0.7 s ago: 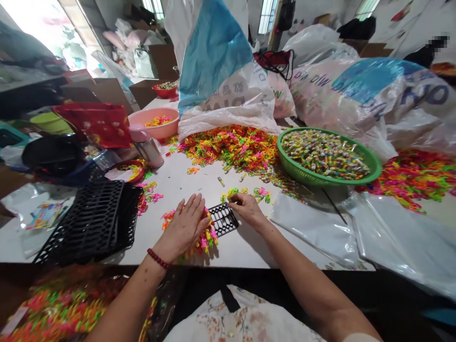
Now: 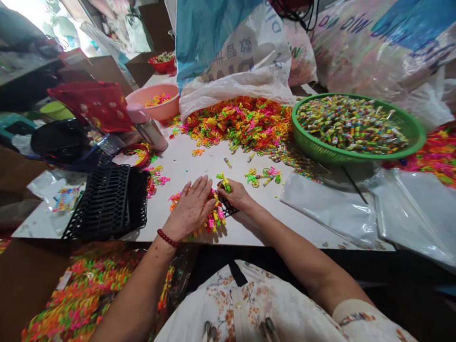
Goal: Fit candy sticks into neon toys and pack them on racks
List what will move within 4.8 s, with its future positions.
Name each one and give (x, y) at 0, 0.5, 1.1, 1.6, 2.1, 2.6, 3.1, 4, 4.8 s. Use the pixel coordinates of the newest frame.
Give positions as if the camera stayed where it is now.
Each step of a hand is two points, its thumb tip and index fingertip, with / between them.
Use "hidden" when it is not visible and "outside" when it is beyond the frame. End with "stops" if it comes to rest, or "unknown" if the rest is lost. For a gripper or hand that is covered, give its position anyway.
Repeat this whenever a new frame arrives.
green-yellow toy with candy stick: (224, 182) (219, 197) hidden hidden hidden hidden hidden hidden hidden
pink-green toy with candy stick: (271, 175) (271, 175) (266, 175) (237, 202) (228, 212) (226, 216) (225, 216) hidden hidden
green-yellow toy with candy stick: (253, 177) (253, 177) (253, 177) (253, 177) (253, 177) (253, 177) (257, 189) (228, 186) (225, 197)
left hand: (213, 201)/(214, 182) (214, 203)/(220, 186) (215, 204)/(219, 187) (216, 204)/(220, 187) (216, 204)/(221, 187) (223, 221)/(233, 206) (222, 208)/(225, 189) (218, 199)/(219, 179) (225, 206)/(229, 188)
right hand: (219, 190)/(219, 190) (220, 197)/(216, 196) (273, 178)/(273, 173) (227, 209)/(229, 205) (226, 212)/(224, 215) (225, 215)/(223, 214) (263, 187)/(259, 186) (221, 192)/(221, 191) (253, 167)/(250, 164)

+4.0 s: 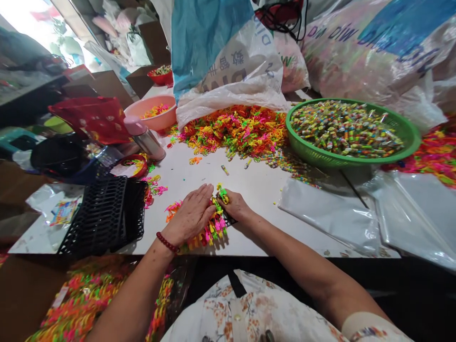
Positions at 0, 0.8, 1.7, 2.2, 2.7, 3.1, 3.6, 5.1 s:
black rack filled with neon toys: (201, 221) (204, 221) (162, 205) (167, 204) stops
green-yellow toy with candy stick: (222, 195) (221, 206) hidden hidden hidden hidden hidden hidden
bunch of neon toys: hidden hidden (257, 139) (249, 137) (235, 168) (237, 177) stops
blue-tipped candy stick: hidden hidden hidden hidden hidden (258, 166) (273, 227) (254, 243)
left hand: (213, 208)/(215, 187) (221, 215)/(225, 196) (199, 200)/(199, 182) (236, 205)/(232, 189) (238, 204)/(228, 185) (237, 203)/(233, 190) (240, 196)/(239, 194) (242, 236)/(240, 236)
right hand: (218, 200)/(217, 199) (249, 174)/(246, 171) (263, 164)/(262, 163) (255, 111)/(254, 113) (236, 151)/(234, 150) (252, 168)/(249, 166) (270, 230)/(267, 232) (250, 245)/(248, 237)

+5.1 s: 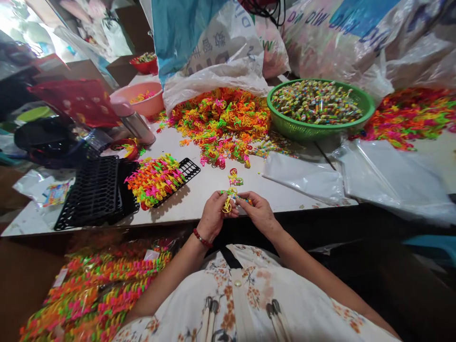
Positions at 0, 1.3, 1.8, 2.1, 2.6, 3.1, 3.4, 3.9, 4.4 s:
yellow neon toy: (229, 200) (230, 201) (230, 204) (234, 203) (242, 197) (243, 199) (260, 181) stops
blue-tipped candy stick: (241, 199) (240, 203) (238, 207) (243, 209) (253, 201) (251, 207) (269, 189) stops
red-yellow-green neon toy: (234, 177) (234, 177) (234, 177) (234, 177) (234, 177) (234, 177) (236, 177) (226, 180) (235, 192)
pastel candy stick: hidden hidden hidden hidden hidden hidden hidden (256, 188) (245, 192)
left hand: (229, 192)/(229, 196) (229, 192)/(228, 199) (231, 192)/(228, 200) (235, 191)/(232, 199) (241, 186)/(239, 194) (245, 187)/(240, 197) (237, 174)/(230, 174) (233, 184)/(228, 178) (234, 190)/(229, 188)
right hand: (237, 199)/(236, 197) (240, 206)/(234, 200) (238, 208)/(233, 203) (241, 209)/(235, 206) (247, 201)/(245, 197) (246, 205)/(239, 205) (263, 187)/(264, 178) (255, 187)/(254, 191) (241, 193)/(240, 190)

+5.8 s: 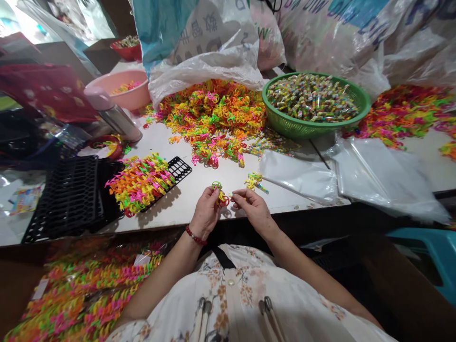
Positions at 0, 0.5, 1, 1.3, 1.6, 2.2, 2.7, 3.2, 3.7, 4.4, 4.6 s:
red-yellow-green neon toy: (220, 195) (225, 199) (224, 201) (224, 202) (225, 202) (224, 198) (226, 184) (228, 174) stops
pastel candy stick: (234, 199) (233, 199) (232, 200) (232, 202) (230, 200) (228, 202) (231, 191) (234, 181) stops
yellow-pink neon toy: hidden hidden hidden hidden hidden hidden hidden (221, 159) (214, 185) (219, 196) (221, 197)
handful of candy sticks: hidden hidden hidden hidden hidden hidden (255, 147) (254, 140) (239, 183) (247, 195) (248, 195)
left hand: (222, 188)/(219, 191) (228, 193)/(223, 192) (226, 197)/(221, 194) (220, 189)/(220, 196) (221, 188)/(219, 196) (223, 184)/(222, 192) (245, 158)/(237, 165) (228, 153)/(220, 159) (215, 176)/(212, 181) (221, 184)/(218, 191) (223, 185)/(219, 191)
right hand: (234, 196)/(233, 194) (231, 199)/(232, 197) (231, 202)/(230, 199) (229, 205)/(228, 202) (229, 204)/(226, 202) (228, 203)/(225, 203) (252, 154)/(251, 154) (251, 145)/(249, 141) (228, 185)/(227, 184) (233, 192)/(230, 188) (234, 192)/(231, 189)

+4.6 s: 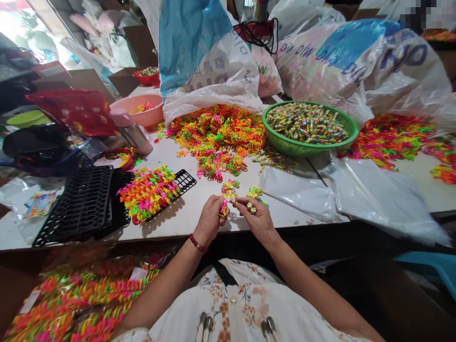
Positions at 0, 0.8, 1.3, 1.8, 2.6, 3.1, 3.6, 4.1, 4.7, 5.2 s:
yellow-pink neon toy: (224, 209) (249, 193) stops
handful of candy sticks: (250, 207) (261, 201) (252, 205) (244, 212) (245, 215) (240, 217) (236, 217) (236, 217) (237, 220) (243, 213)
pink-orange neon toy: hidden (211, 172) (211, 183) (221, 207) (226, 211) (219, 203) hidden hidden hidden hidden
yellow-green toy with red loop: hidden hidden hidden hidden hidden hidden hidden hidden (210, 167) (217, 179)
left hand: (226, 197)/(223, 203) (229, 174)/(220, 175) (219, 184)/(209, 179) (225, 195)/(219, 200) (227, 199)/(225, 203) (223, 190)/(219, 193) unknown
right hand: (237, 204)/(234, 201) (253, 197)/(252, 191) (242, 203)/(240, 205) (234, 208)/(229, 206) (234, 212)/(230, 209) (237, 215)/(232, 210) (237, 216)/(231, 210) (237, 215)/(230, 211) (236, 216)/(230, 211) (238, 211)/(236, 209)

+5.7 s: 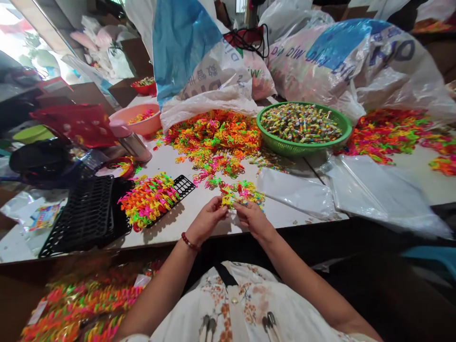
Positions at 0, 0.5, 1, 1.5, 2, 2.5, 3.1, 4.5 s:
handful of candy sticks: (239, 204) (240, 209) (237, 213) (242, 210) (245, 207) (248, 205) (230, 213) (240, 207)
yellow-green toy with red loop: (228, 199) (224, 200) (226, 200) (231, 201) (224, 203) (216, 206) (217, 209) (229, 200)
right hand: (233, 203)/(236, 207) (234, 208)/(237, 211) (235, 214)/(231, 197) (236, 211)/(232, 208) (242, 206)/(249, 207) (238, 206)/(238, 207) (224, 214)/(222, 215) (238, 206)/(234, 198)

